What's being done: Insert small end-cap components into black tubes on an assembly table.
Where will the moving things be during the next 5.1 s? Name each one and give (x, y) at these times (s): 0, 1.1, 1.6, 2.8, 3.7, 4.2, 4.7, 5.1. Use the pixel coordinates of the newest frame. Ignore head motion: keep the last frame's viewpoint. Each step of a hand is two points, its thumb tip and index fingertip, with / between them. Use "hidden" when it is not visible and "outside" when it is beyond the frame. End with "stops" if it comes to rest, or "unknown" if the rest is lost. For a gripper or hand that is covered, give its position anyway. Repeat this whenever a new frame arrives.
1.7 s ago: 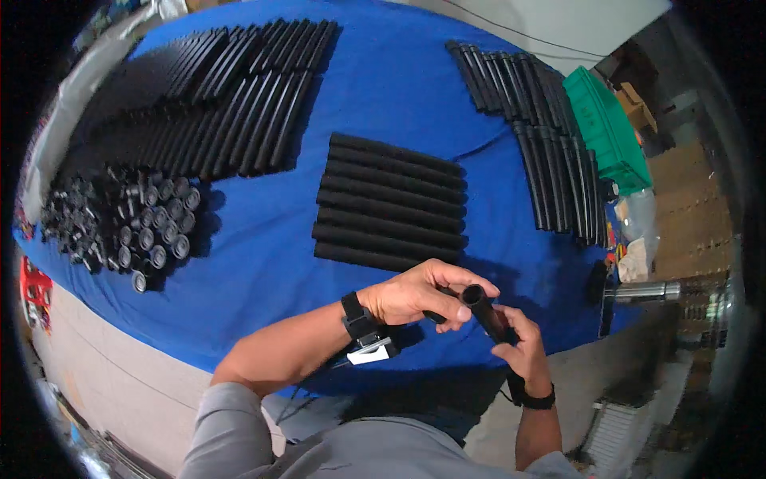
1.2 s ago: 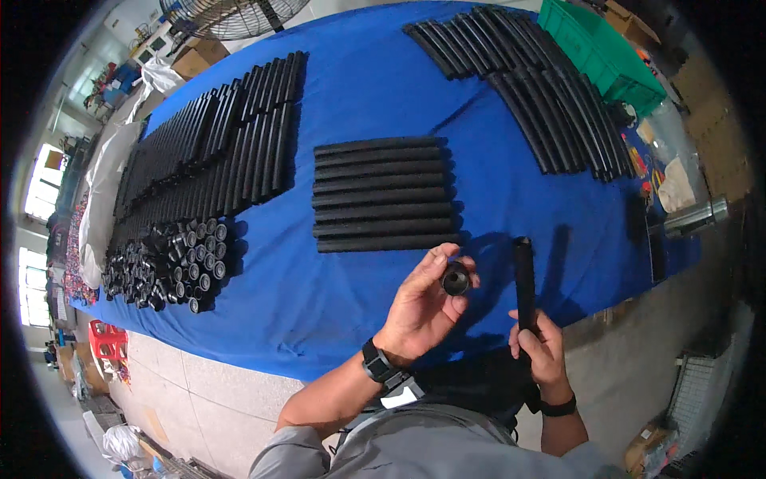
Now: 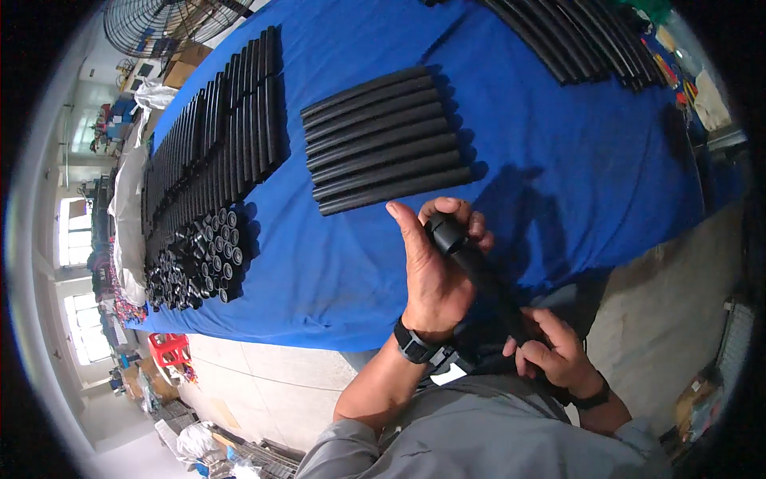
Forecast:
black tube: (492, 289) (487, 296) (472, 213) (492, 229) (526, 260) (541, 248) (549, 233) (546, 233)
black end cap: (445, 232) (437, 240) (416, 159) (435, 174) (464, 221) (486, 207) (498, 197) (491, 199)
left hand: (381, 207)/(452, 207) (395, 208)/(447, 225) (356, 121)/(420, 124) (341, 143)/(444, 127) (476, 239)/(481, 218) (488, 233)/(487, 220) (492, 228)/(494, 210) (489, 226)/(493, 207)
right hand: (525, 345)/(514, 313) (508, 342)/(514, 296) (502, 275)/(506, 221) (530, 280)/(538, 231) (555, 300)/(551, 265) (580, 293)/(586, 258) (603, 261)/(606, 251) (597, 261)/(603, 249)

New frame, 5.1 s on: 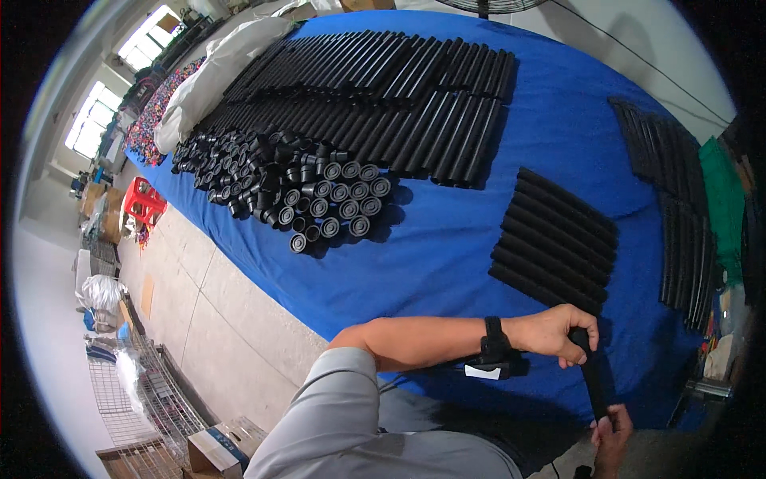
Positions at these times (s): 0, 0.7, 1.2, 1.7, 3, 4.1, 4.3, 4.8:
black tube: (595, 383) (589, 388) (602, 373) (680, 175) hidden hidden hidden hidden
black end cap: (578, 339) (568, 338) (598, 319) (674, 131) hidden hidden hidden hidden
black tube: (541, 293) (541, 293) (541, 293) (541, 293) (541, 293) (536, 299) (538, 305) (594, 338)
black end cap: (371, 206) (371, 206) (371, 206) (371, 206) (371, 206) hidden hidden (491, 258)
left hand: (582, 362)/(590, 351) (575, 364)/(588, 350) (580, 354)/(608, 314) (576, 370)/(595, 357) (574, 380)/(566, 386) (384, 238)/(379, 211) (382, 231)/(381, 220) (477, 257)/(498, 230)
right hand: (604, 416)/(606, 411) (587, 429)/(595, 421) (596, 422)/(610, 408) (675, 191)/(686, 196) (639, 219)/(647, 203) (550, 357)/(568, 319) (549, 340)/(561, 311) (582, 367)/(599, 351)

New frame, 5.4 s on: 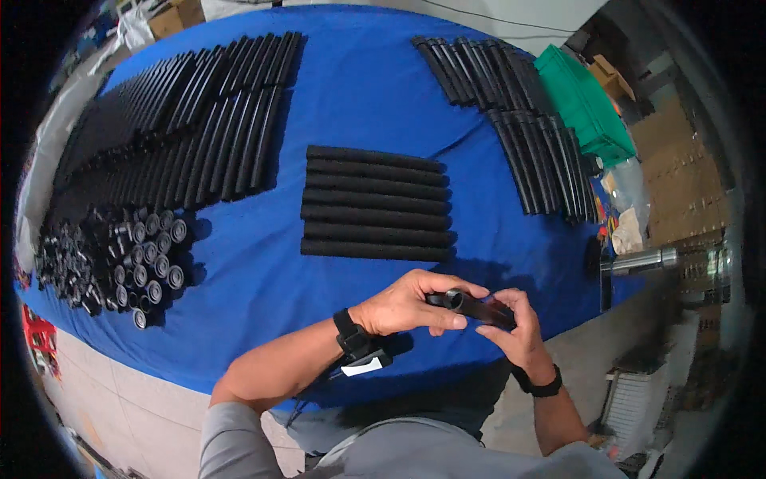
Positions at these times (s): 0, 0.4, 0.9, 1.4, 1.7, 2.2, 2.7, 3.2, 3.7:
black tube: (481, 310) (482, 308) (481, 308) (550, 290) (495, 297) (479, 293) (479, 300) stops
black end cap: (436, 299) (439, 300) (439, 299) (435, 325) (442, 305) (431, 318) stops
left hand: (466, 326)/(485, 290) (471, 327)/(493, 294) (468, 325)/(490, 291) (468, 314)/(481, 314) (472, 321)/(491, 280) (464, 315)/(485, 280) (465, 319)/(492, 287) stops
right hand: (483, 323)/(494, 299) (494, 322)/(496, 301) (488, 325)/(489, 307) (542, 298)/(552, 282) (532, 289)/(516, 285) (485, 310)/(503, 283) (493, 313)/(497, 292) (498, 324)/(496, 296) (494, 319)/(495, 298)

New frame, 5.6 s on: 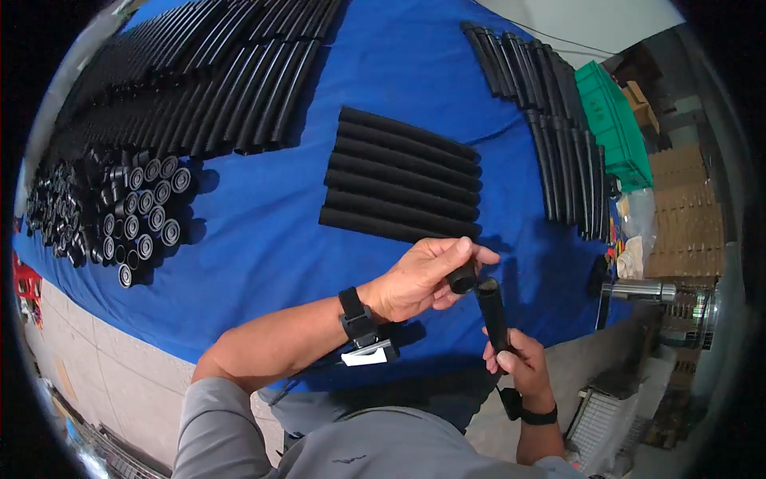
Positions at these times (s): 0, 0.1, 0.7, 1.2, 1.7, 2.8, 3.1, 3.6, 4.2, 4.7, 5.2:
black tube: (494, 322) (483, 318) (459, 321) (455, 310) (473, 325) (466, 336) (479, 332) (478, 329) (484, 332) (492, 317) (496, 319)
black end cap: (462, 278) (459, 268) (433, 249) (433, 246) (447, 267) (442, 287) (454, 282) (458, 272) (462, 270) (459, 262) (459, 263)
left hand: (466, 237)/(492, 265) (451, 226)/(482, 259) (427, 203)/(450, 248) (424, 206)/(446, 246) (438, 201)/(474, 251) (471, 298)/(460, 296) (482, 292)/(467, 289) (482, 284)/(465, 284) (484, 288)/(470, 287) (486, 277)/(471, 275) (487, 279)/(471, 276)
right hand: (499, 350)/(489, 345) (489, 352)/(480, 348) (467, 354)/(457, 328) (461, 350)/(467, 316) (486, 362)/(479, 337) (476, 374)/(476, 353) (480, 365)/(486, 346) (483, 361)/(490, 335) (494, 365)/(485, 354) (509, 354)/(515, 335) (520, 348)/(520, 335)

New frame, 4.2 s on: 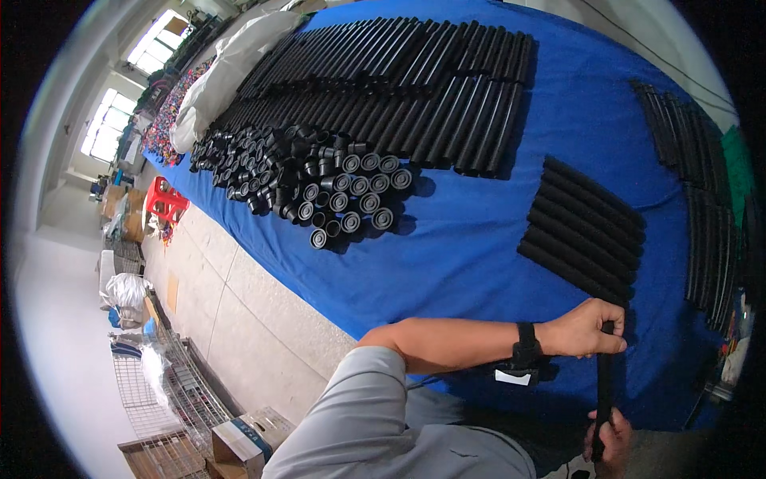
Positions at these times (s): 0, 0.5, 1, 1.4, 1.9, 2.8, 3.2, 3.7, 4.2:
black tube: (604, 389) (615, 378) (617, 382) (624, 377) (628, 375) (602, 381) (619, 367) (708, 158) (696, 149)
black end cap: (608, 327) (608, 319) (607, 320) (609, 318) (606, 315) (594, 326) (628, 304) (696, 110) (685, 105)
left hand: (621, 347)/(610, 342) (626, 337)/(615, 331) (626, 338)/(615, 333) (628, 336)/(620, 331) (626, 334)/(620, 328) (606, 348)/(612, 333) (613, 338)/(630, 299) (597, 376)/(616, 362) (593, 380)/(610, 369)
right hand: (596, 424)/(593, 413) (610, 422)/(623, 406) (621, 420)/(626, 408) (636, 416)/(640, 408) (638, 414)/(637, 412) (593, 420)/(595, 412) (605, 410)/(618, 413) (701, 165)/(710, 172) (692, 155)/(702, 164)

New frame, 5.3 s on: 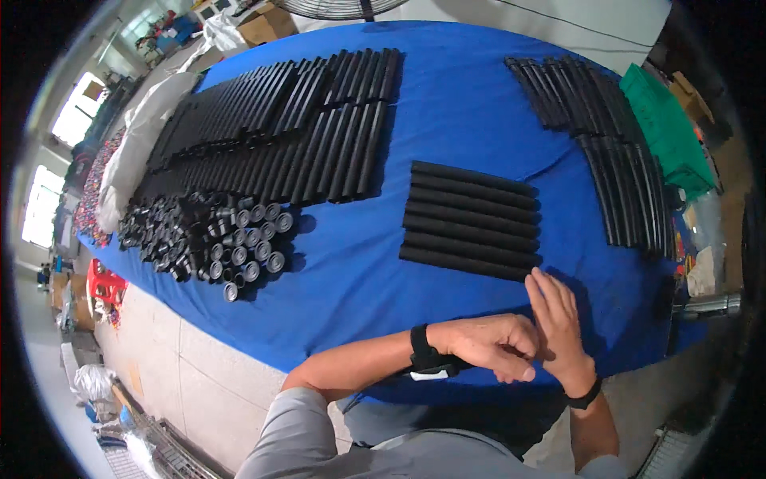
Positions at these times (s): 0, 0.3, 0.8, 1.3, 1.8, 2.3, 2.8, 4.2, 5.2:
black tube: (467, 265) (465, 265) (455, 316) (462, 326) (514, 324) (556, 333) (548, 333) (567, 338) (552, 331)
black end cap: (284, 222) (284, 222) (284, 222) (335, 233) (414, 252) (518, 310) (520, 325) (513, 329) (511, 334)
left hand: (530, 378)/(511, 378) (472, 390)/(474, 379) (293, 284)/(287, 279) (285, 221)/(289, 208) (408, 255)/(418, 239) (537, 331)/(555, 304) (542, 355)/(565, 327) (538, 351)/(557, 337) (542, 347)/(565, 321)
right hand: (529, 313)/(536, 276) (504, 321)/(505, 281) (496, 342)/(493, 318) (492, 357)/(495, 332) (532, 352)/(546, 337) (558, 362)/(573, 349) (552, 360)/(569, 334) (562, 347)/(575, 325) (560, 352)/(579, 328)

